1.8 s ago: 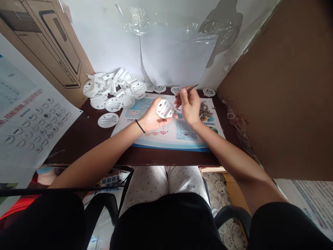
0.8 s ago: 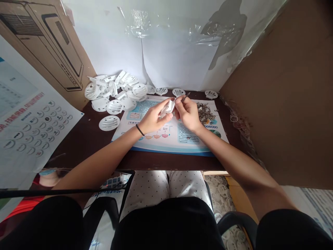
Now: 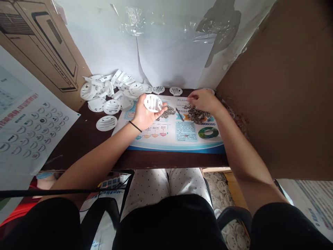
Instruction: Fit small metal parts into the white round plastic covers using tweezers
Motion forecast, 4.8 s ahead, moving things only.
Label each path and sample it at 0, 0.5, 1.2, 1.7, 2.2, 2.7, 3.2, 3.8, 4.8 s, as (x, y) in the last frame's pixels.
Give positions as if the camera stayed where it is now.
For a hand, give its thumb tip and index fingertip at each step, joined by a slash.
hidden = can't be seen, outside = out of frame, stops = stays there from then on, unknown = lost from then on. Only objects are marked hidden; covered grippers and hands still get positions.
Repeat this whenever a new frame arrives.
white round plastic cover: (153, 103) (161, 111) (162, 112) stops
small metal part: hidden hidden (184, 99) (173, 105) (170, 107) (173, 100) (171, 102) (169, 105) (169, 105)
left hand: (147, 93)/(161, 96) (156, 102)/(169, 108) (155, 100)/(172, 107) (153, 101)/(172, 108) (153, 101)/(170, 110) (154, 101)/(171, 108) stops
right hand: (186, 104)/(186, 105) (191, 105)/(190, 104) (184, 100)/(183, 100) (172, 101)/(174, 101) (170, 108)/(169, 103) (174, 101)/(172, 100) (170, 102)/(171, 102) (171, 106)/(168, 106) (171, 105)/(169, 108)

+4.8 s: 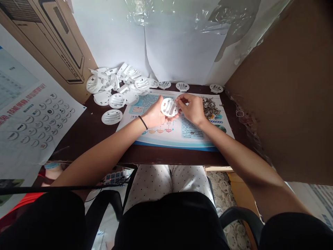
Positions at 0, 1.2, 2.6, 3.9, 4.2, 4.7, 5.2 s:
white round plastic cover: (169, 107) (170, 107) (172, 109) (170, 110) (170, 108) (171, 111) (159, 98)
left hand: (161, 94)/(178, 102) (162, 94)/(177, 103) (165, 94)/(179, 104) (170, 101)/(179, 108) (168, 97)/(179, 108) (166, 94)/(180, 108) (154, 89)/(166, 92)
right hand: (178, 100)/(175, 104) (174, 102)/(175, 104) (174, 104)/(177, 102) (173, 106)/(174, 107) (174, 106)/(176, 106) (176, 109)/(176, 111) (190, 100)/(190, 104)

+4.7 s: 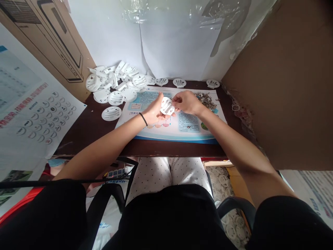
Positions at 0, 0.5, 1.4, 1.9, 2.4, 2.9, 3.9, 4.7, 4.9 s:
white round plastic cover: (167, 106) (155, 94) (163, 102) (165, 109) stops
dark metal tweezers: hidden (185, 104) (178, 90) (181, 97) (177, 101) (172, 106) stops
left hand: (162, 90)/(176, 104) (151, 85)/(162, 88) (160, 90)/(170, 99) (169, 106)/(169, 108) (167, 109)/(168, 111) stops
right hand: (172, 104)/(173, 106) (186, 95)/(186, 99) (179, 83)/(173, 89) (175, 89)/(175, 100) unknown

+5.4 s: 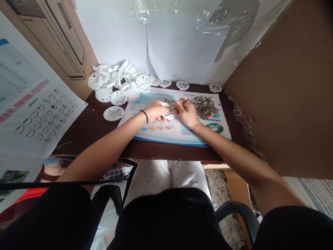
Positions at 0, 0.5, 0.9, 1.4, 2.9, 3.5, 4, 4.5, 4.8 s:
white round plastic cover: (168, 112) (168, 112) (168, 111) (168, 111) (174, 104) (174, 103) (171, 104) (174, 103) (175, 104)
dark metal tweezers: (178, 106) (178, 106) (178, 106) (176, 107) (190, 102) (192, 101) (189, 108) (193, 102) (192, 102)
left hand: (170, 112)/(170, 113) (170, 112)/(171, 113) (170, 112)/(170, 113) (172, 110)/(170, 114) (176, 107)/(178, 104) (176, 112)/(178, 90) (167, 109)/(175, 80) (178, 107)/(177, 91) (180, 108)/(180, 100)
right hand: (175, 98)/(175, 110) (175, 99)/(175, 110) (175, 99)/(175, 110) (173, 100)/(173, 110) (180, 95)/(183, 106) (183, 95)/(183, 102) (179, 106)/(179, 105) (182, 97)/(182, 100) (181, 96)/(183, 101)

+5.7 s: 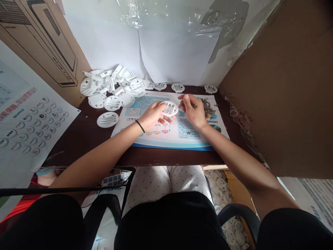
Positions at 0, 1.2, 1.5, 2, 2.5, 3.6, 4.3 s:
white round plastic cover: (170, 109) (158, 108) (162, 110) (164, 111) (164, 112) (165, 104) (172, 107)
dark metal tweezers: (187, 101) (181, 110) (178, 111) (176, 107) (175, 106) (174, 100) (182, 101)
left hand: (168, 104)/(171, 107) (160, 97)/(161, 99) (162, 96)/(164, 103) (161, 97)/(165, 104) (160, 98)/(166, 104) (154, 90)/(175, 98) (173, 105)/(175, 106)
right hand: (184, 93)/(178, 101) (174, 111)/(164, 99) (172, 103)/(169, 100) (180, 95)/(173, 104) (179, 97)/(170, 104) (171, 101)/(169, 98) (178, 103)/(175, 100)

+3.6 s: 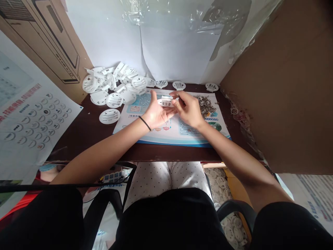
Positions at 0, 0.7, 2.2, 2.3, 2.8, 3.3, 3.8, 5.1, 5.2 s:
white round plastic cover: (166, 101) (173, 104) (173, 110) stops
dark metal tweezers: (175, 97) (183, 98) (185, 101) (184, 102) stops
left hand: (156, 87)/(176, 96) (175, 102)/(176, 103) (175, 112)/(175, 110) stops
right hand: (172, 98)/(170, 95) (179, 100)/(176, 97) (179, 103)/(178, 104) (180, 103)/(177, 105) (179, 102)/(177, 106) (179, 103)/(178, 106) (178, 104)/(178, 106) (179, 104)/(181, 106) (179, 104)/(181, 106)

